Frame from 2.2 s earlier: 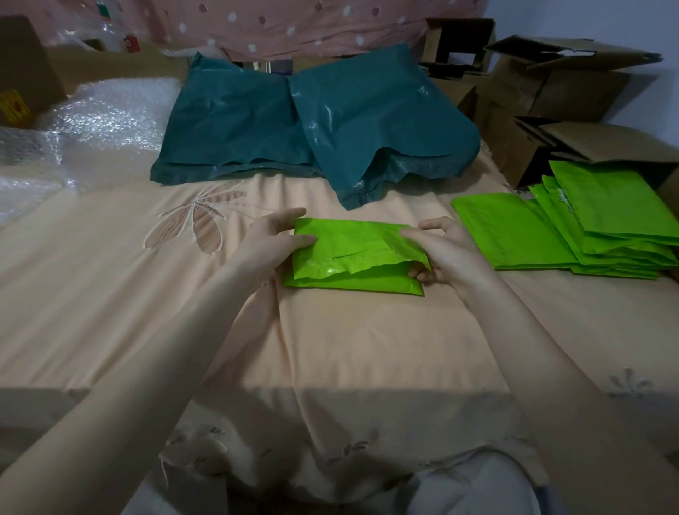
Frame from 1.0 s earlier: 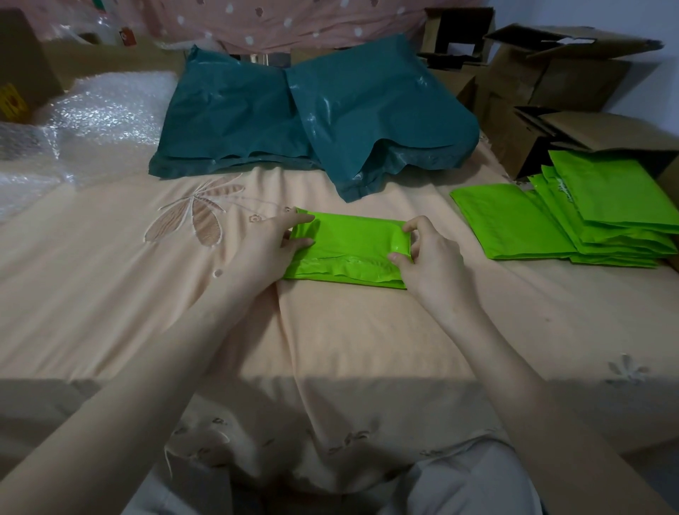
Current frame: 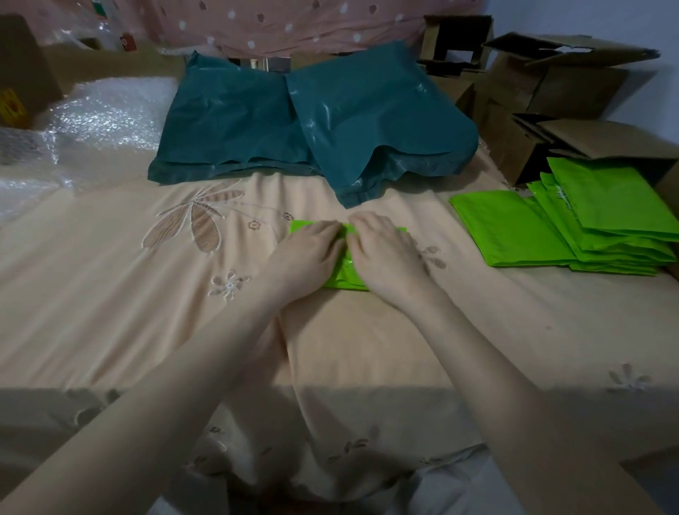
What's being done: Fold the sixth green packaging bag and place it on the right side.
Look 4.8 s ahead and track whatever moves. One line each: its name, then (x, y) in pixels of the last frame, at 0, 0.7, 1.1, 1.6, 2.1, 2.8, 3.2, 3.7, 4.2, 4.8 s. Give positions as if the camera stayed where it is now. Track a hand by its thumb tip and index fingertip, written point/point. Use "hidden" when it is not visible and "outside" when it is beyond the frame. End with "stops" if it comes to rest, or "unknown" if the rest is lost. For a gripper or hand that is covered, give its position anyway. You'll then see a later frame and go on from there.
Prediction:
lime green packaging bag: (346, 256) (360, 251) (351, 253) (373, 244) (371, 243) (370, 244) (368, 246) (372, 250) (393, 279) (507, 215)
left hand: (340, 237)/(342, 221) (350, 239)/(346, 212) (304, 258)/(315, 240) (327, 281)/(335, 247) (336, 286)/(334, 247) (337, 287)/(333, 247) (338, 288)/(333, 248) (345, 272)/(330, 260) (345, 262)/(318, 235) (472, 199)/(460, 182)
right hand: (352, 231)/(349, 218) (355, 242)/(373, 217) (355, 256)/(355, 245) (333, 281)/(333, 254) (363, 279)/(375, 269) (375, 276)/(391, 254) (402, 281)/(421, 263) (423, 248)/(428, 259) (410, 259)/(423, 230) (553, 205)/(567, 183)

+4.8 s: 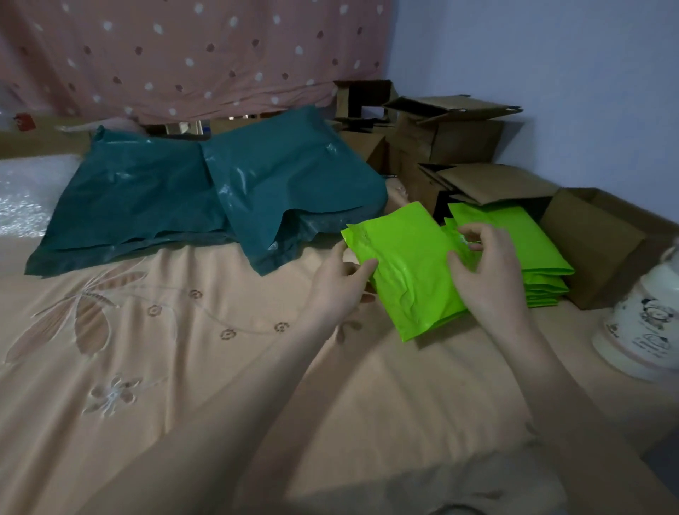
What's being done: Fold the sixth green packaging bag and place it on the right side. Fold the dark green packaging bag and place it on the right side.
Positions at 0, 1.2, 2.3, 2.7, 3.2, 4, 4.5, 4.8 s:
dark green packaging bag: (292, 183) (292, 183) (302, 170) (257, 198) (213, 314) (216, 351) (228, 289) (228, 289)
small cardboard box: (366, 150) (366, 150) (366, 150) (366, 150) (366, 150) (366, 150) (346, 199) (344, 192)
left hand: (374, 258)/(363, 241) (316, 226)/(317, 214) (228, 175)/(229, 161) (135, 197)/(140, 172) (88, 344)/(109, 325) (186, 275)/(171, 240) (284, 216)/(277, 186) (338, 202)/(324, 177)
right hand: (449, 255)/(457, 234) (392, 233)/(392, 214) (377, 162)/(365, 151) (361, 187)/(353, 177) (340, 320)/(326, 293) (257, 273)/(273, 231) (347, 219)/(365, 177) (348, 211)/(358, 187)

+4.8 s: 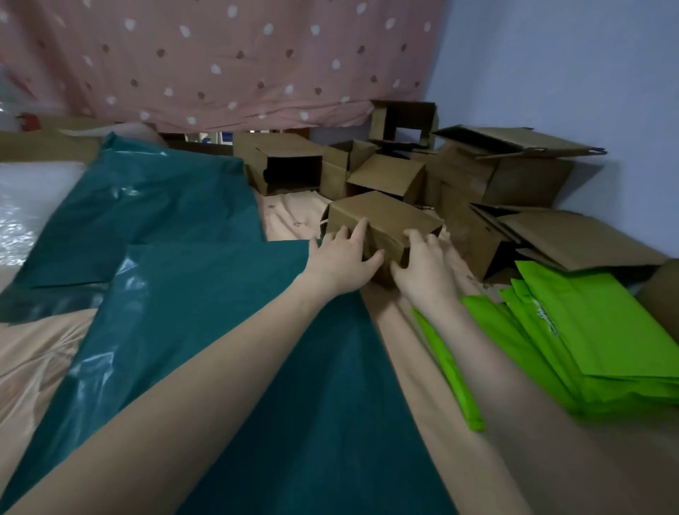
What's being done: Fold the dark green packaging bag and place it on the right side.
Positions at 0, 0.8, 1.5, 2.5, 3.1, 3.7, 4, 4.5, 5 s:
dark green packaging bag: (239, 366) (239, 366) (205, 413) (214, 410) outside outside outside outside outside
small cardboard box: (382, 228) (377, 216) stops
left hand: (382, 248)/(365, 214) (268, 227)/(274, 213) (237, 282)/(237, 260) (198, 275)/(175, 252) (206, 355)/(204, 304) (225, 433)/(219, 364) (225, 439)/(166, 358) (230, 499)/(206, 387) outside
right hand: (393, 260)/(405, 230) (325, 237)/(332, 211) (244, 282)/(246, 260) (278, 273)/(303, 255) (231, 360)/(242, 309) (239, 442)/(257, 365) (298, 417)/(320, 351) (386, 421)/(404, 386) outside

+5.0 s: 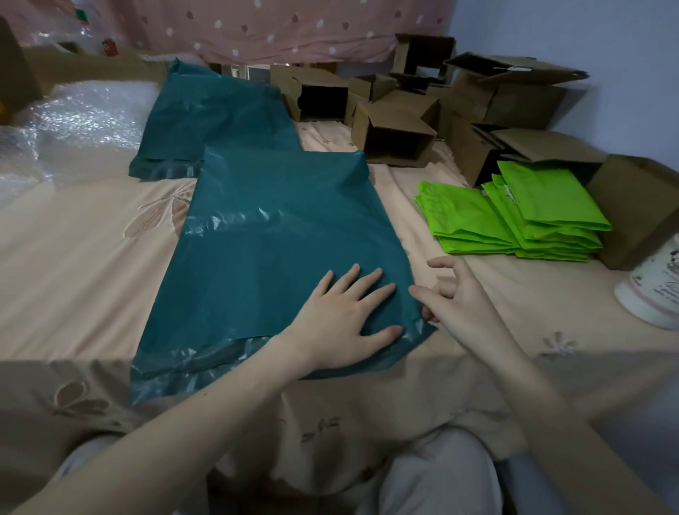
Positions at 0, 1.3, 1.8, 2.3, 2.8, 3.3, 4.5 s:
dark green packaging bag: (286, 257) (287, 259) (283, 260) (288, 223) (293, 209) (293, 195) (290, 201)
left hand: (402, 326)/(396, 277) (406, 330)/(417, 306) (414, 339)/(416, 281) (223, 293)/(269, 253) (167, 169)/(181, 179) (196, 130)/(194, 155) (211, 138)/(211, 152)
right hand: (409, 288)/(423, 268) (432, 293)/(442, 290) (427, 316)/(409, 292) (418, 231)/(415, 221) (401, 191)/(399, 190) (379, 152)/(375, 155) (359, 147)/(359, 152)

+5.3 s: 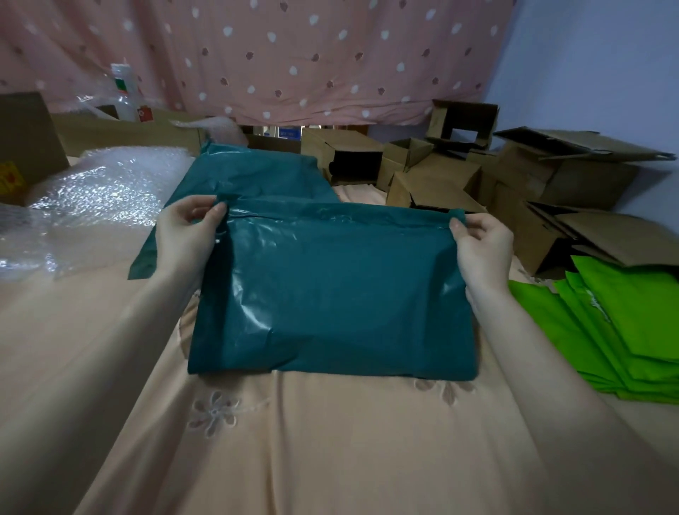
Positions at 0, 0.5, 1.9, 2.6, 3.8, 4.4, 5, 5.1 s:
dark green packaging bag: (337, 291) (350, 346) (367, 383) (368, 386) (376, 411) (376, 394) (369, 382) (367, 383)
left hand: (226, 200)/(225, 199) (234, 252)/(231, 253) (266, 327)/(282, 302) (272, 339)/(294, 305) (305, 387)/(314, 328) (301, 398)/(279, 331) (376, 359)/(362, 310) (378, 359)/(362, 310)
right hand: (453, 218)/(453, 217) (463, 277)/(458, 273) (270, 321)/(276, 319) (358, 317)/(357, 309) (311, 400)/(314, 337) (387, 391)/(402, 340) (383, 355)/(393, 314) (382, 353)/(392, 313)

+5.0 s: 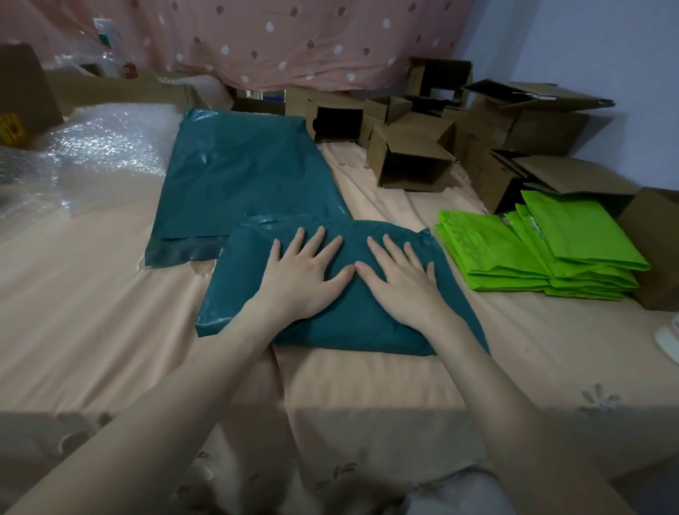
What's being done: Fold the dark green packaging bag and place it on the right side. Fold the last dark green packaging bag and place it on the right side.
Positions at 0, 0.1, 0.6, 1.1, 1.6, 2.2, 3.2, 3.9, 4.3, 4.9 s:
dark green packaging bag: (348, 287) (347, 287) (345, 294) (340, 321) (349, 333) (353, 341) (408, 293) (459, 227) (461, 239) (467, 232)
dark green packaging bag: (244, 178) (244, 178) (244, 178) (244, 178) (244, 178) (244, 178) (244, 178) (244, 178) (244, 178) (265, 193)
left hand: (353, 264)/(342, 231) (354, 264)/(342, 232) (355, 272)/(338, 234) (324, 240)/(319, 231) (285, 218)/(265, 195) (281, 218)/(281, 210) (355, 211)/(339, 211) (421, 186)/(390, 177) (426, 225)/(403, 211) (330, 252)/(334, 226)
right hand: (358, 262)/(368, 236) (357, 261)/(367, 235) (350, 241)/(371, 211) (348, 257)/(372, 261) (363, 283)/(366, 235) (301, 211)/(320, 207) (458, 161)/(456, 170) (494, 207)/(506, 180) (462, 218)/(463, 205) (360, 238)/(342, 196)

